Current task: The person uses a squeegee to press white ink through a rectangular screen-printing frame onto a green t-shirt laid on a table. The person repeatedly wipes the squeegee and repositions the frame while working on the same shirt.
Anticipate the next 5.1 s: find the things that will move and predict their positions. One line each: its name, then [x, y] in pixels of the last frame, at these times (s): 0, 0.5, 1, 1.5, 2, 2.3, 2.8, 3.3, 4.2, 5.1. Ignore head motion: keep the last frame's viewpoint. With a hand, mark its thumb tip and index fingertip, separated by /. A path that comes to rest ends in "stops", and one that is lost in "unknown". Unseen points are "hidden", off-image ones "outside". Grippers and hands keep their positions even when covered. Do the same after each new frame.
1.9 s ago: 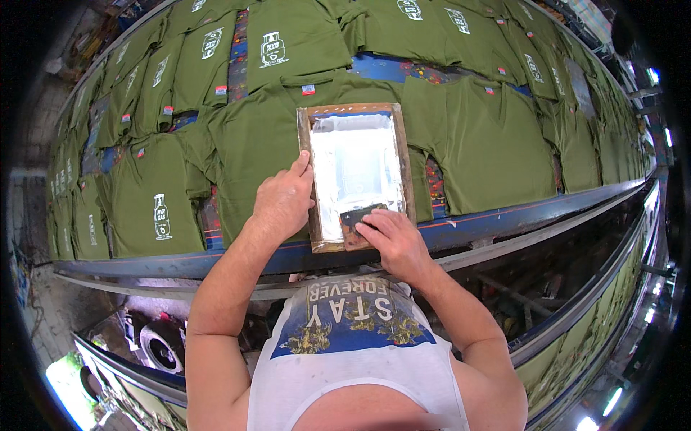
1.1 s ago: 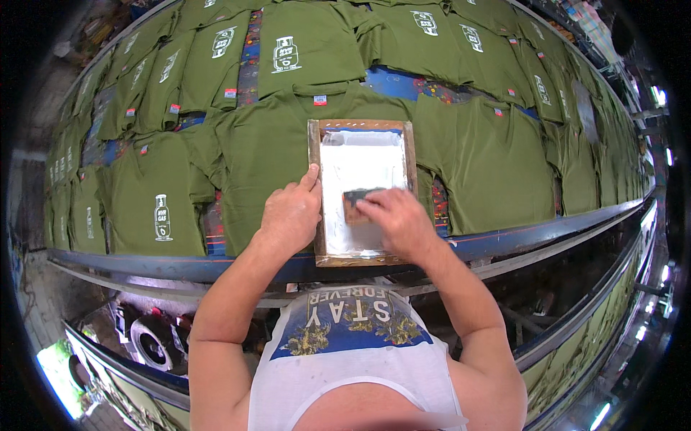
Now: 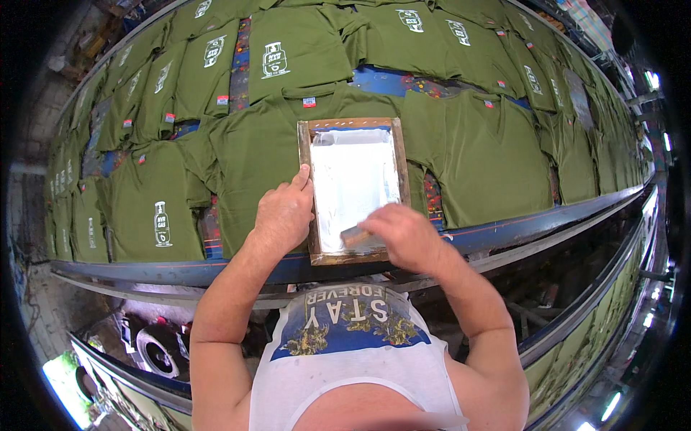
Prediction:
small wooden-handled squeegee: [360, 235] [354, 163] [357, 247] [354, 260] [343, 265] [343, 265] [343, 265] [360, 250] [340, 139] [369, 204]
left hand: [305, 220]/[305, 185] [306, 217]/[305, 184] [305, 211]/[303, 181] [312, 212]/[310, 182] [219, 278]/[217, 267] [214, 298]/[211, 288] [255, 285]/[254, 275] [305, 209]/[295, 194] [311, 206]/[303, 190] [313, 212]/[304, 195]
right hand: [383, 235]/[367, 225] [376, 169]/[356, 160] [372, 258]/[358, 246] [356, 282]/[348, 271] [250, 330]/[237, 325] [241, 336]/[219, 331] [285, 333]/[276, 334] [387, 272]/[384, 257] [365, 144]/[351, 133] [393, 207]/[382, 201]

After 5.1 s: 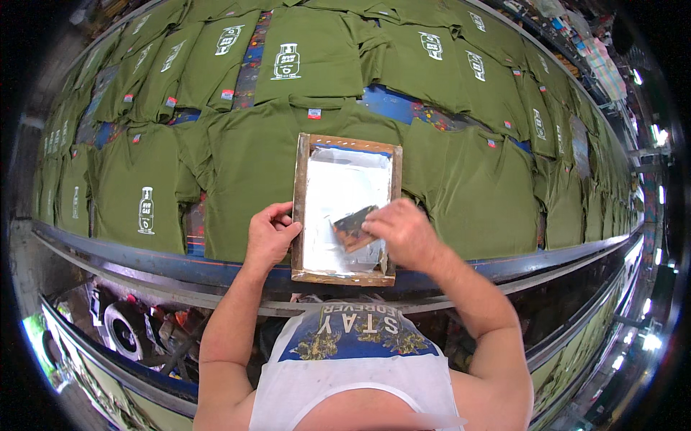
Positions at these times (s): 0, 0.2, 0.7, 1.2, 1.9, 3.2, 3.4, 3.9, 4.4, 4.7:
small wooden-handled squeegee: [357, 228] [343, 265] [350, 172] [341, 269] [349, 186] [347, 258] [350, 190] [347, 196] [342, 271] [350, 239]
left hand: [300, 225]/[293, 205] [300, 223]/[293, 199] [302, 220]/[296, 194] [303, 221]/[298, 192] [299, 227]/[293, 199] [298, 221]/[289, 192] [302, 227]/[292, 200] [300, 228]/[292, 201] [297, 221]/[291, 197] [295, 213]/[296, 190]
right hand: [380, 234]/[370, 227] [366, 269]/[355, 260] [374, 177]/[361, 167] [362, 275]/[351, 265] [371, 196]/[355, 183] [373, 258]/[354, 247] [378, 194]/[360, 181] [371, 205]/[351, 192] [359, 282]/[344, 270] [370, 240]/[358, 232]

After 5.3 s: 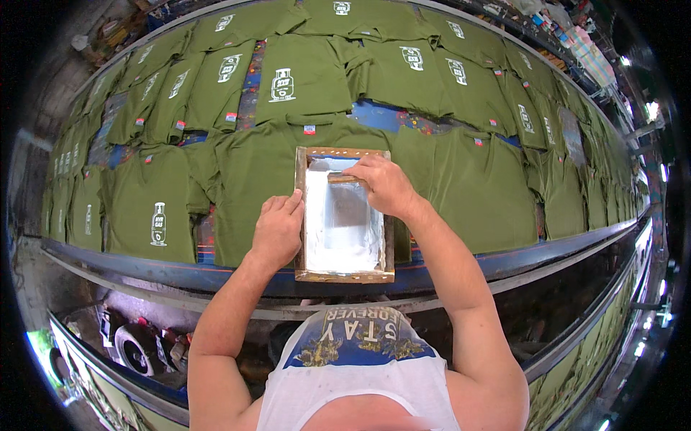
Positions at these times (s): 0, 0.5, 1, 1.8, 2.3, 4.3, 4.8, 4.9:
wooden screen-printing frame: [344, 214] [344, 213] [344, 209] [455, 208] [513, 221] [497, 213] stops
small wooden-handled squeegee: [345, 178] [342, 262] [345, 270] [458, 272] [515, 267] [515, 247] [506, 256] [506, 248]
left hand: [296, 222]/[301, 202] [300, 222]/[301, 199] [304, 226]/[302, 199] [416, 230]/[421, 212] [490, 242]/[499, 229] [468, 191]/[486, 156] [466, 190]/[477, 165] [465, 192]/[478, 164]
right hand: [362, 181]/[348, 172] [357, 270]/[344, 259] [380, 274]/[385, 250] [484, 246]/[487, 225] [534, 250]/[533, 238] [519, 256]/[514, 245] [513, 270]/[509, 256] [512, 262]/[509, 248]

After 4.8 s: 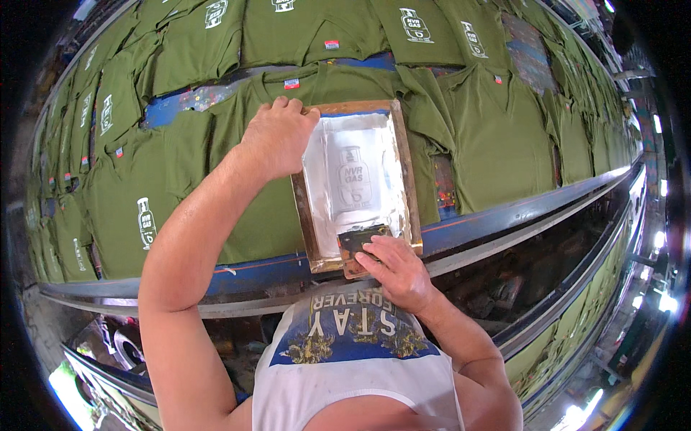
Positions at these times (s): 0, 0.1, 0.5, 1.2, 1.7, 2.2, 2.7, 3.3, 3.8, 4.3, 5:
wooden screen-printing frame: [354, 184] [354, 184] [355, 184] [354, 183] [352, 182] [354, 182] [354, 182] [351, 182] [351, 179] [357, 171] [351, 168]
small wooden-handled squeegee: [363, 250] [361, 237] [345, 153] [349, 165] [358, 241] [363, 236] [350, 131] [360, 247] [350, 153] [356, 242] [356, 181]
left hand: [288, 158]/[308, 115] [288, 160]/[309, 114] [292, 163]/[310, 115] [291, 163]/[309, 115] [287, 157]/[306, 115] [290, 160]/[307, 116] [289, 162]/[310, 114] [286, 159]/[306, 116] [287, 165]/[309, 112] [296, 155]/[316, 101] [297, 185]/[285, 171]
right hand: [381, 269]/[362, 253] [380, 256]/[360, 240] [374, 171]/[351, 154] [375, 176]/[354, 162] [377, 256]/[358, 241] [382, 248]/[364, 234] [376, 140]/[352, 125] [381, 251]/[361, 240] [372, 155]/[350, 146] [380, 249]/[363, 238] [380, 170]/[364, 163]

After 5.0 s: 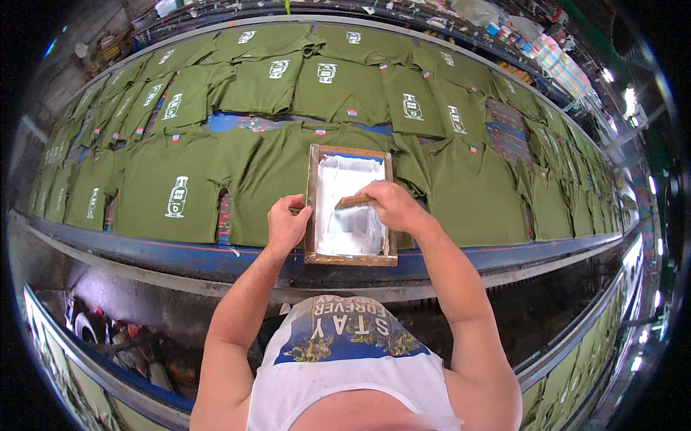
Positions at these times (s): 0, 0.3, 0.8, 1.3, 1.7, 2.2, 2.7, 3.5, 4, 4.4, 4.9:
small wooden-handled squeegee: [354, 201] [353, 167] [350, 250] [353, 182] [351, 248] [351, 185] [353, 237] [348, 246] [349, 252] [350, 253] [348, 263]
left hand: [308, 209]/[300, 198] [303, 212]/[300, 205] [304, 216]/[301, 210] [307, 216]/[302, 211] [306, 217]/[303, 212] [306, 217]/[302, 212] [306, 218]/[301, 213] [304, 214]/[300, 209] [309, 224]/[299, 201] [305, 227]/[302, 205] [307, 233]/[311, 219]
right hand: [373, 203]/[361, 195] [368, 173]/[357, 165] [368, 253]/[356, 244] [372, 189]/[356, 179] [372, 252]/[355, 241] [371, 192]/[356, 183] [375, 234]/[362, 225] [367, 256]/[350, 244] [374, 267]/[371, 249] [397, 263]/[395, 249] [396, 241]/[400, 221]

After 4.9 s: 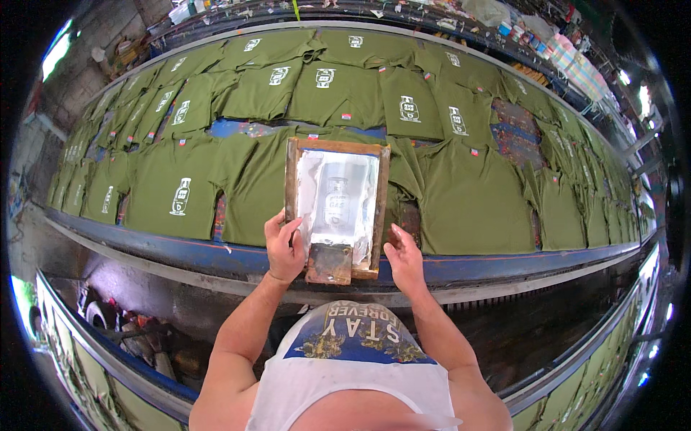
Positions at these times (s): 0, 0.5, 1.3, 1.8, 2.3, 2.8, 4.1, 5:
wooden screen-printing frame: [336, 207] [416, 223] [494, 254] [534, 249] [502, 225] [492, 218] stops
small wooden-handled squeegee: [329, 264] [397, 286] [468, 306] [516, 294] [500, 269] [497, 260] [505, 256] [500, 247]
left hand: [296, 234]/[299, 220] [375, 247]/[373, 224] [467, 267]/[474, 248] [508, 261]/[520, 243] [478, 244]/[487, 232] [470, 238]/[474, 229] [470, 230]/[473, 214] [464, 231]/[469, 220]
right hand: [385, 245]/[390, 225] [458, 269]/[454, 255] [516, 300]/[513, 288] [548, 286]/[543, 278] [525, 255]/[523, 245] [516, 246]/[517, 234] [511, 274]/[510, 259] [507, 261]/[502, 246]

